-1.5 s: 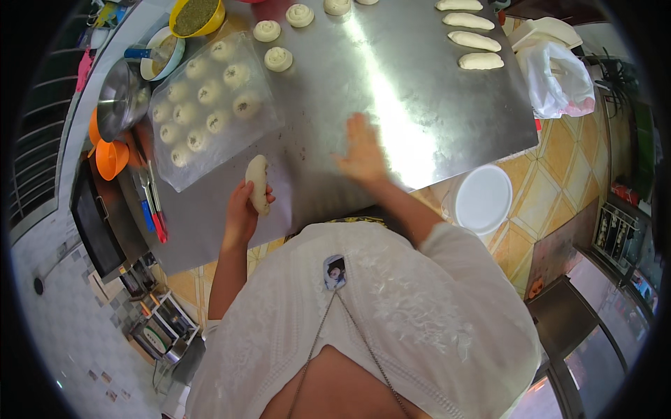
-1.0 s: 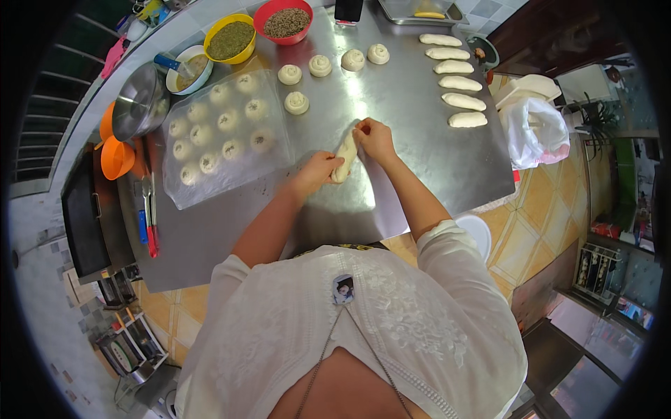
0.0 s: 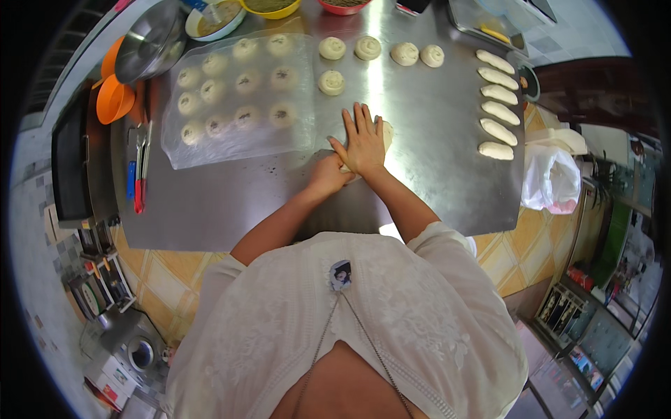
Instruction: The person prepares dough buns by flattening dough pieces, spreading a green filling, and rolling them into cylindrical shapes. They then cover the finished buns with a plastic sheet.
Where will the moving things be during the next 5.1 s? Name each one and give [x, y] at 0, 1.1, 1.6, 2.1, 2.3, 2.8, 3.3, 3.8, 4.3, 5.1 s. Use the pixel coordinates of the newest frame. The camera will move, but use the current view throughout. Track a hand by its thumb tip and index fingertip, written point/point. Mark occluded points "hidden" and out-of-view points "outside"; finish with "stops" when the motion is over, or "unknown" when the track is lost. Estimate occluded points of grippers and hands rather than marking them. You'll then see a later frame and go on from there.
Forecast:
pale dough piece: [369, 147] [380, 155] [381, 156] [377, 156] [378, 158] [369, 148] [367, 148] [375, 159] [376, 160] [372, 154]
left hand: [356, 175]/[348, 167] [363, 179]/[363, 178] [364, 181]/[362, 179] [362, 179]/[358, 176] [362, 181]/[360, 177] [351, 176]/[346, 168] [344, 178]/[343, 174] [356, 184]/[355, 180] [357, 185]/[355, 180] [354, 180]/[349, 175]
right hand: [334, 140]/[349, 110] [244, 25]/[228, 20] [237, 17]/[229, 13] [230, 21]/[221, 17] [247, 10]/[236, 3] [363, 173]/[361, 156] [361, 155]/[353, 139] outside outside [330, 17]/[329, 16]

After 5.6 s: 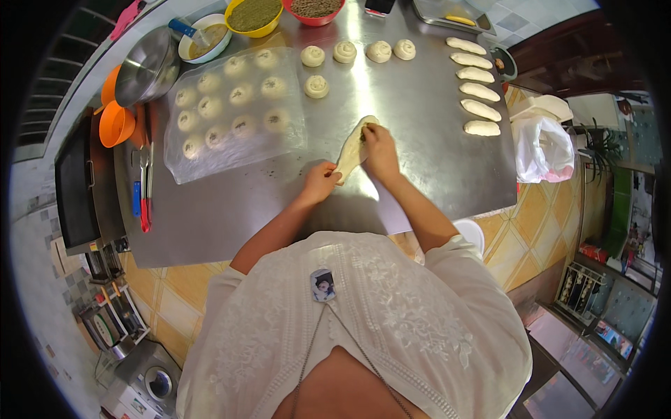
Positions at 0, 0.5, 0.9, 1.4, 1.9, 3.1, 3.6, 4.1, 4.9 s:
pale dough piece: [352, 150] [352, 151] [351, 152] [353, 151] [353, 150] [345, 161] [347, 162] [329, 187] [349, 155]
left hand: [340, 174]/[338, 169] [334, 180]/[336, 175] [334, 179]/[335, 174] [324, 173]/[330, 175] [328, 173]/[332, 176] [335, 177]/[333, 176] [334, 183]/[333, 180] [328, 188]/[327, 184] [335, 170]/[334, 169]
right hand: [369, 144]/[365, 128] [367, 154]/[370, 132] [371, 130]/[367, 127] [340, 199]/[339, 179] [379, 114]/[378, 113] [363, 142]/[356, 127] [358, 133]/[359, 121] [336, 177]/[331, 154] [366, 144]/[359, 126]

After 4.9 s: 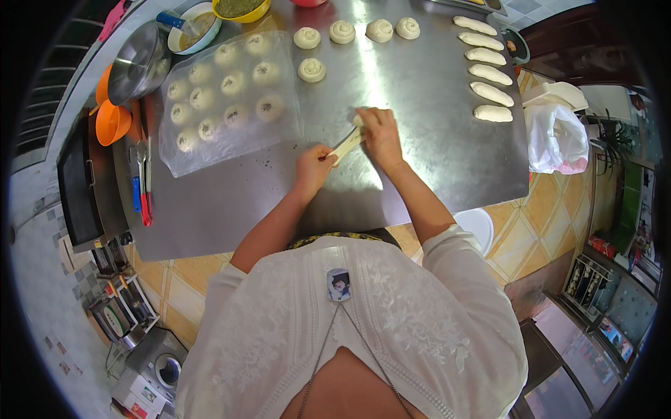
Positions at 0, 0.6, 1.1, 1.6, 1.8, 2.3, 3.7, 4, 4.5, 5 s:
pale dough piece: [350, 140] [345, 146] [347, 139] [334, 142] [343, 116] [343, 61] stops
pale dough piece: [493, 113] [493, 113] [493, 113] [493, 113] [493, 113] [493, 113] [299, 180] [352, 131] [351, 152] [361, 134]
left hand: [336, 157]/[334, 155] [351, 147]/[340, 143] [335, 132]/[337, 137] [337, 147]/[343, 146] [344, 120]/[343, 114] [320, 67]/[322, 66] [302, 171]/[310, 172] [356, 133]/[358, 135] [354, 138]/[347, 143] [348, 159]/[340, 155]
right hand: [367, 129]/[360, 110] [352, 156]/[338, 119] [350, 153]/[335, 118] [338, 161]/[343, 129] [345, 125]/[345, 98] [345, 72]/[348, 47] [329, 129]/[336, 103] [369, 103]/[370, 101] [336, 108]/[350, 79] [326, 125]/[348, 92]

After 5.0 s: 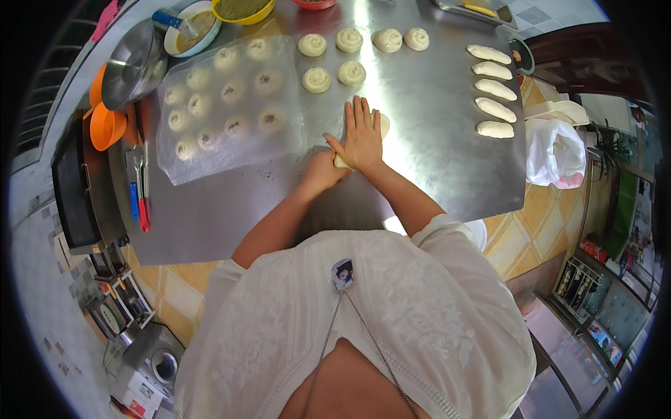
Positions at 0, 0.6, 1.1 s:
pale dough piece: [362, 141] [394, 156] [400, 155]
right hand: [328, 136]/[352, 103] [213, 50]/[195, 26] [212, 31]/[200, 28]

